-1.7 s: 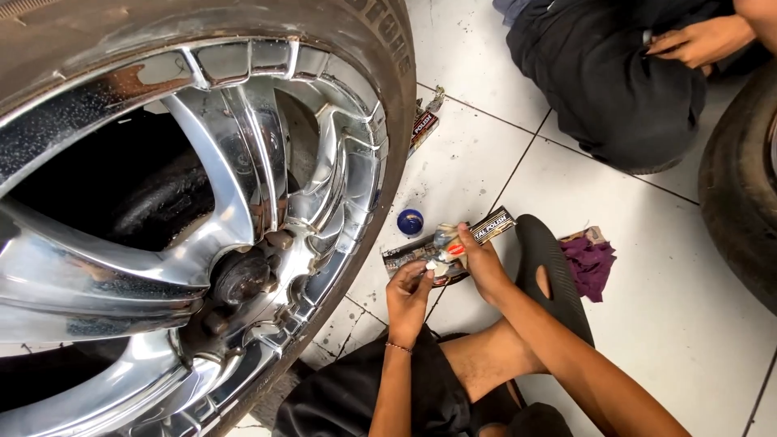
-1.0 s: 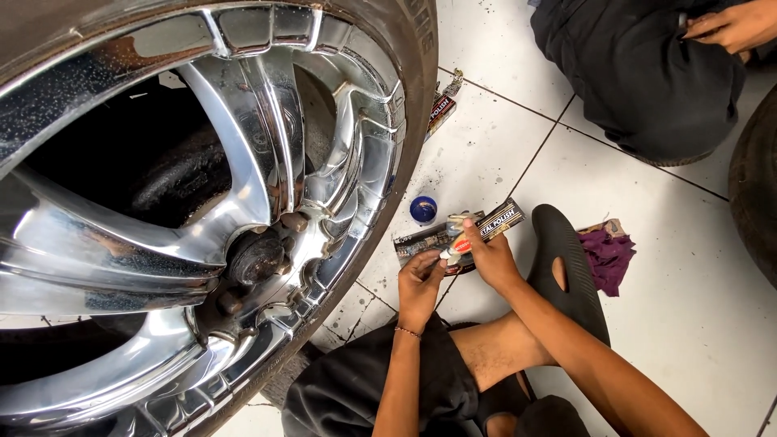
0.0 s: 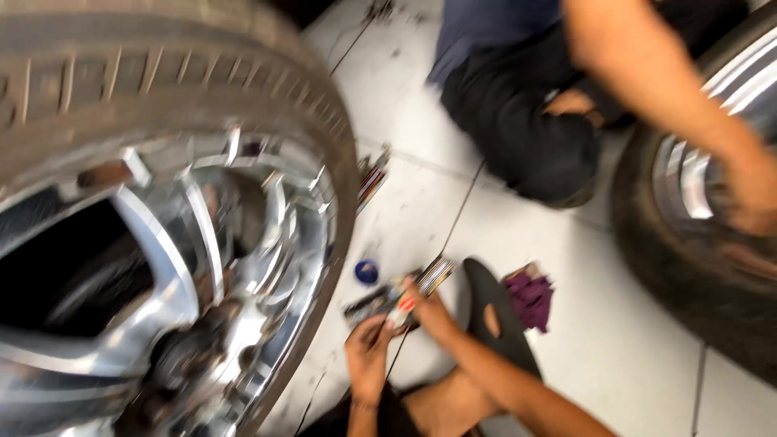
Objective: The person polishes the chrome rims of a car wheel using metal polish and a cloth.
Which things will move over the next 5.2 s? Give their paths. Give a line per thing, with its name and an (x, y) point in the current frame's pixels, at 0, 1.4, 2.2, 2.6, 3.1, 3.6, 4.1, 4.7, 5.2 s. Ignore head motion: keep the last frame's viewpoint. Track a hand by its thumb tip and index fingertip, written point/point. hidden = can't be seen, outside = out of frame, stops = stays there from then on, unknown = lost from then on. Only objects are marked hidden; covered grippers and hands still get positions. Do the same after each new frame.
metal polish tube: (421, 289) (435, 285) (434, 287) (435, 290) (436, 291) (436, 298) (434, 302) (436, 295) (437, 294)
left hand: (392, 324)/(391, 317) (397, 320)/(394, 309) (397, 319)/(395, 313) (403, 325)/(398, 314) (396, 322)/(395, 316) (390, 314)/(401, 327) (387, 315)/(395, 336) (399, 326)/(397, 318) (400, 325)/(397, 319)
right hand: (410, 277)/(403, 289) (419, 279)/(408, 296) (419, 281)/(407, 296) (421, 283)/(410, 299) (420, 285)/(408, 301) (417, 293)/(406, 298) (413, 297)/(405, 297) (417, 289)/(406, 302) (419, 288)/(407, 306)

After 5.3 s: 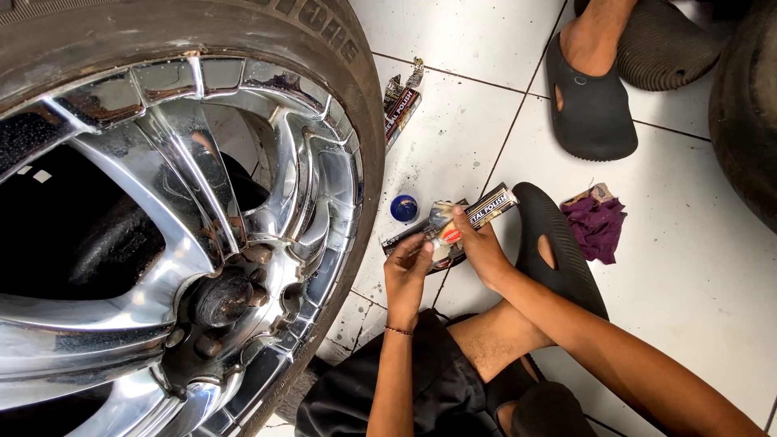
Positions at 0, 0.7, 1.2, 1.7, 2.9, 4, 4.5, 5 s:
metal polish tube: (478, 215) (480, 214) (477, 214) (475, 216) (655, 260) stops
cream polishing cloth: (441, 214) (443, 214) (440, 214) (441, 214) (649, 256) (462, 265) (418, 279) (418, 287)
left hand: (432, 248)/(431, 240) (437, 249)/(435, 242) (436, 249)/(434, 244) (433, 250)/(433, 245) (590, 214)/(598, 208) (371, 306)/(375, 297) (404, 294)/(399, 278) (396, 296)/(395, 276)
right hand: (458, 208)/(444, 226) (459, 209)/(445, 226) (456, 209)/(443, 228) (459, 211)/(448, 228) (650, 267)/(639, 253) (452, 256)/(442, 256) (414, 286)/(411, 283) (418, 285)/(412, 283)

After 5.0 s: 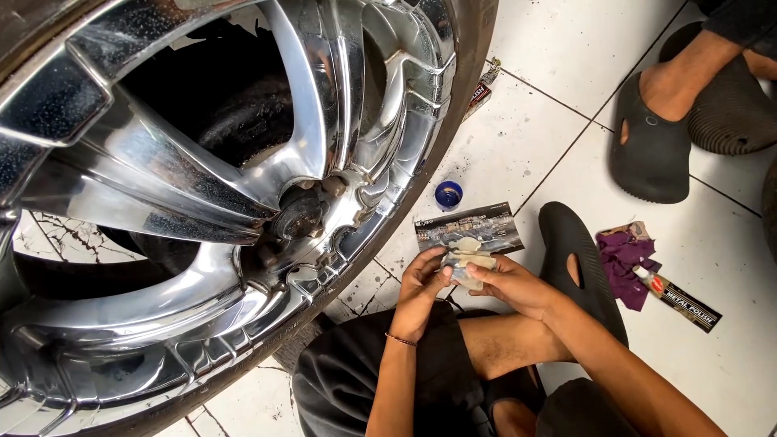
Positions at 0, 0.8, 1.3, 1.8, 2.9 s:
cream polishing cloth: (469, 266) (449, 255) (454, 272) (458, 274) (497, 244)
left hand: (450, 268)/(447, 250) (444, 258)/(451, 259) (454, 275)/(462, 270) (454, 274)/(456, 269) (444, 260)/(444, 245)
right hand: (470, 264)/(458, 263) (453, 281)/(460, 277) (457, 297)/(460, 291) (456, 294)/(457, 289) (487, 242)/(483, 248)

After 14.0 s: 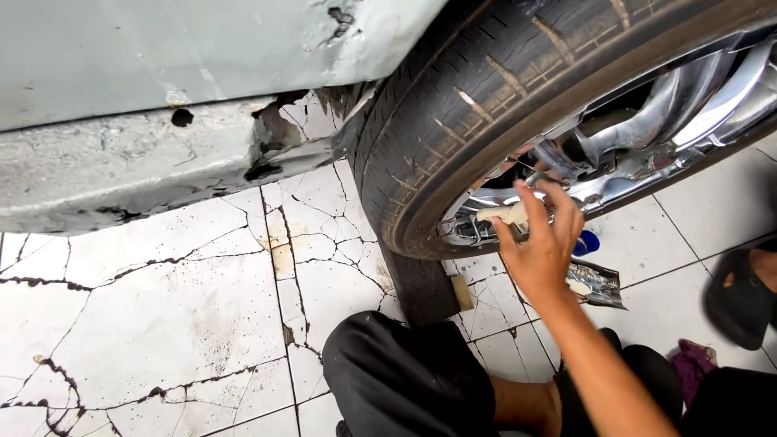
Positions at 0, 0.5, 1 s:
cream polishing cloth: (506, 217) (476, 223) (474, 219)
right hand: (500, 215)/(537, 182) (468, 217)/(481, 200) (471, 214)/(482, 198)

